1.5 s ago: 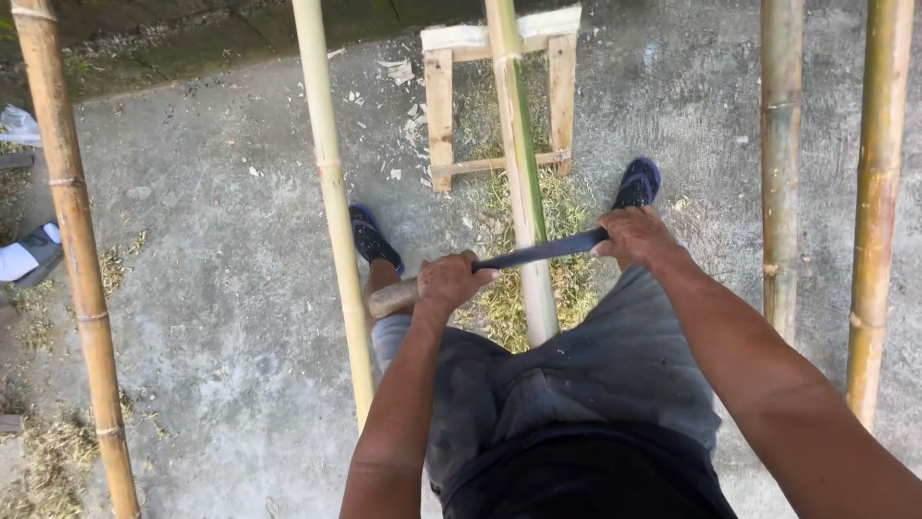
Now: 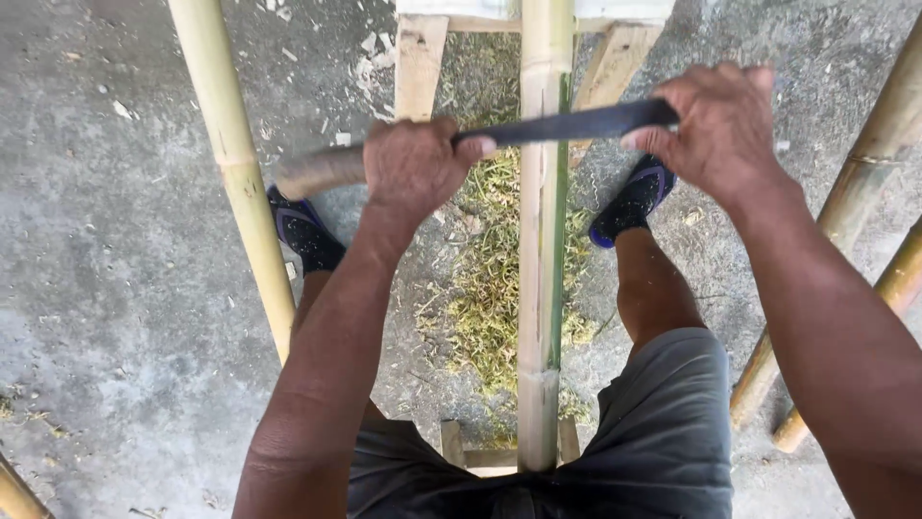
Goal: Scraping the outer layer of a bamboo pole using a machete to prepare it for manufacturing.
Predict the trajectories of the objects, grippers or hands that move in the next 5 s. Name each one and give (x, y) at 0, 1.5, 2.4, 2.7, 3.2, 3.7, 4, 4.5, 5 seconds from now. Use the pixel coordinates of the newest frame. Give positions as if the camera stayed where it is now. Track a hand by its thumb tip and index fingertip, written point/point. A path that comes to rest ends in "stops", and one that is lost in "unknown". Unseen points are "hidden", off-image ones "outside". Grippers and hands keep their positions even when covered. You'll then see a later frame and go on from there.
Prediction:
machete with wooden handle: (519, 133) (525, 129) (528, 382) (520, 372) (529, 134) (529, 173) (538, 256) (528, 353) (511, 133)
left hand: (491, 135)/(444, 153) (480, 154)/(440, 163) (493, 394)/(459, 384) (493, 385)/(463, 378) (485, 150)/(454, 173) (486, 185)/(457, 198) (493, 270)/(466, 275) (491, 362)/(462, 362) (481, 159)/(458, 156)
right hand: (632, 137)/(648, 115) (634, 131)/(659, 96) (601, 391)/(624, 359) (605, 387)/(621, 356) (621, 141)/(642, 112) (621, 179)/(640, 147) (612, 267)/(640, 233) (601, 361)/(618, 327) (641, 123)/(667, 127)

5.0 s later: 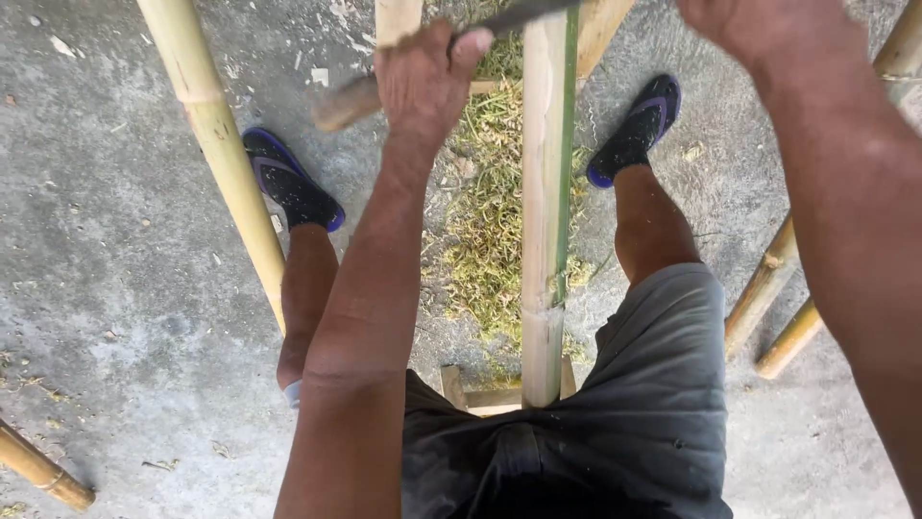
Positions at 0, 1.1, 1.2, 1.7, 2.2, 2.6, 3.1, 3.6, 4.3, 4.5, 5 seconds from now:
machete with wooden handle: (519, 14) (525, 33) (542, 123) (544, 106) (551, 154) (546, 272) (530, 29) (551, 307) (547, 311) (547, 306) (550, 102)
left hand: (485, 47)/(457, 53) (492, 55)/(451, 72) (482, 149)/(452, 167) (495, 131)/(456, 146) (494, 184)/(460, 191) (497, 282)/(471, 289) (489, 55)/(464, 72) (499, 311)/(473, 308) (503, 339)/(469, 306) (501, 350)/(456, 332) (449, 103)/(426, 120)
right hand: outside (641, 26)/(677, 7) (627, 123)/(652, 89) (641, 120)/(674, 84) (635, 169)/(659, 137) (620, 280)/(637, 241) unknown

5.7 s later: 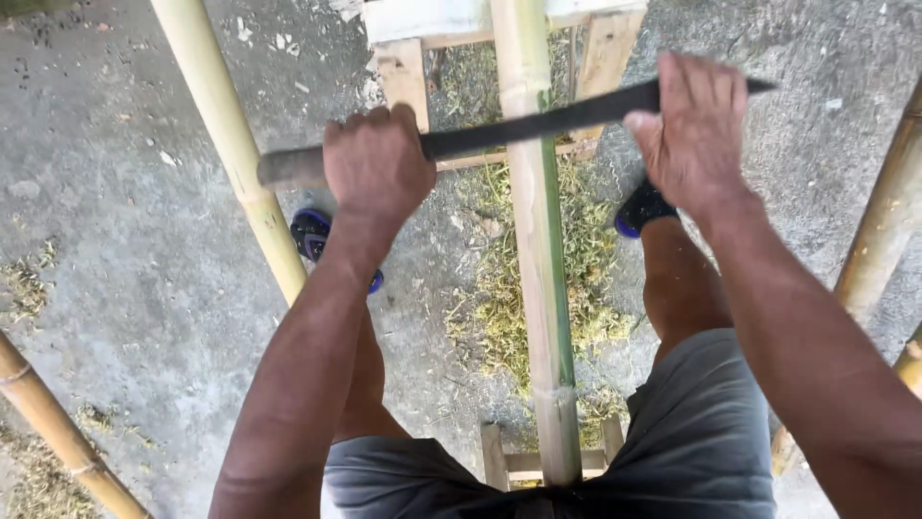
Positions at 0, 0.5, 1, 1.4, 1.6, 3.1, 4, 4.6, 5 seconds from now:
machete with wooden handle: (511, 131) (531, 137) (532, 137) (545, 116) (518, 107) (492, 72) (401, 472) outside outside
partly scraped bamboo pole with green strip: (533, 173) (533, 173) (533, 173) (533, 173) (533, 173) (533, 173) (551, 199) stops
left hand: (415, 133)/(395, 139) (419, 139)/(403, 154) (423, 154)/(410, 160) (437, 170)/(422, 163) (440, 185)/(421, 177) (390, 111)/(376, 116) outside outside outside
right hand: (629, 104)/(665, 42) (624, 103)/(677, 31) (613, 101)/(664, 26) (619, 96)/(663, 14) (603, 107)/(650, 18) (584, 52)/outside (543, 416)/(575, 370) (618, 502)/(597, 426) outside

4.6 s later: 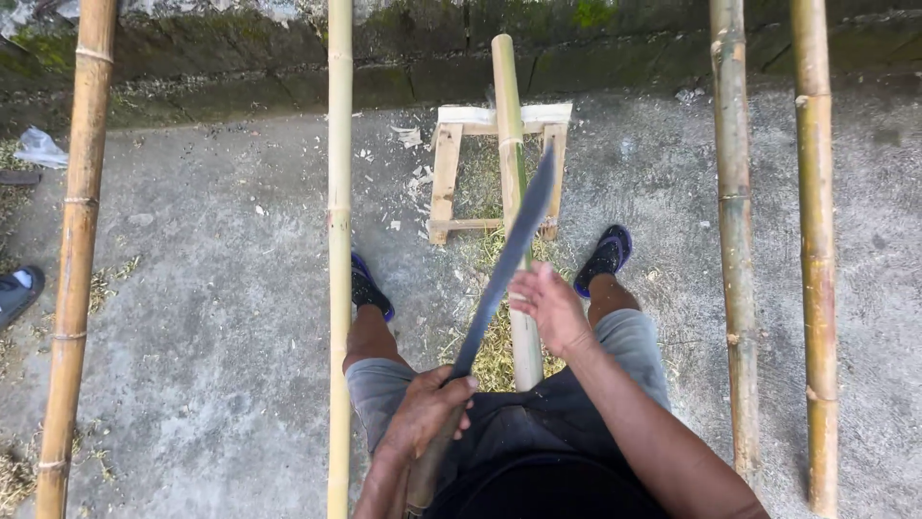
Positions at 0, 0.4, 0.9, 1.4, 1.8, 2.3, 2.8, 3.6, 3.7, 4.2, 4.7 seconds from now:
machete with wooden handle: (478, 329) (520, 331) (495, 310) (431, 292) (418, 286) (417, 270) (418, 281) (468, 295) (489, 302) (502, 305) (502, 302)
left hand: (473, 380)/(470, 389) (510, 390)/(508, 392) (497, 358)/(497, 369) (450, 308)/(447, 310) (430, 287)/(430, 292) (431, 274)/(429, 279) (431, 282)/(430, 284) (465, 285)/(471, 292) (479, 286)/(488, 293) (499, 290)/(505, 294) (497, 287)/(509, 295)
right hand: (536, 275)/(528, 266) (572, 256)/(562, 258) (508, 298)/(503, 312) (556, 319)/(558, 321) (494, 267)/(529, 239) (488, 146)/(484, 122) (487, 277)/(493, 290) (514, 292)/(511, 290) (515, 296)/(506, 292) (543, 335)/(541, 332) (529, 320)/(524, 303)

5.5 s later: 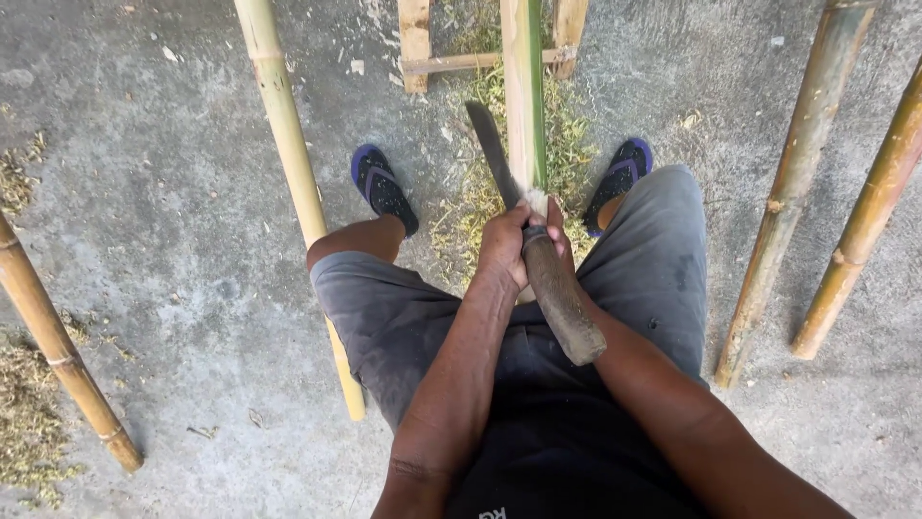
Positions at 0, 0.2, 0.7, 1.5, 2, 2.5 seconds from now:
machete with wooden handle: (527, 221) (527, 223) (437, 213) (415, 205) (413, 167) (434, 225)
partly scraped bamboo pole with green strip: (521, 50) (521, 55) (520, 54) (513, 2) outside (527, 18)
left hand: (522, 204)/(535, 214) (521, 206)/(536, 212) (441, 204)/(444, 207) (428, 205)/(423, 209) (433, 176)/(428, 181) (451, 221)/(445, 220)
right hand: (543, 222)/(535, 202) (548, 223)/(536, 203) (530, 212)/(553, 187) (508, 175)/(498, 161) (483, 157)/(513, 144) (502, 185)/(530, 163)

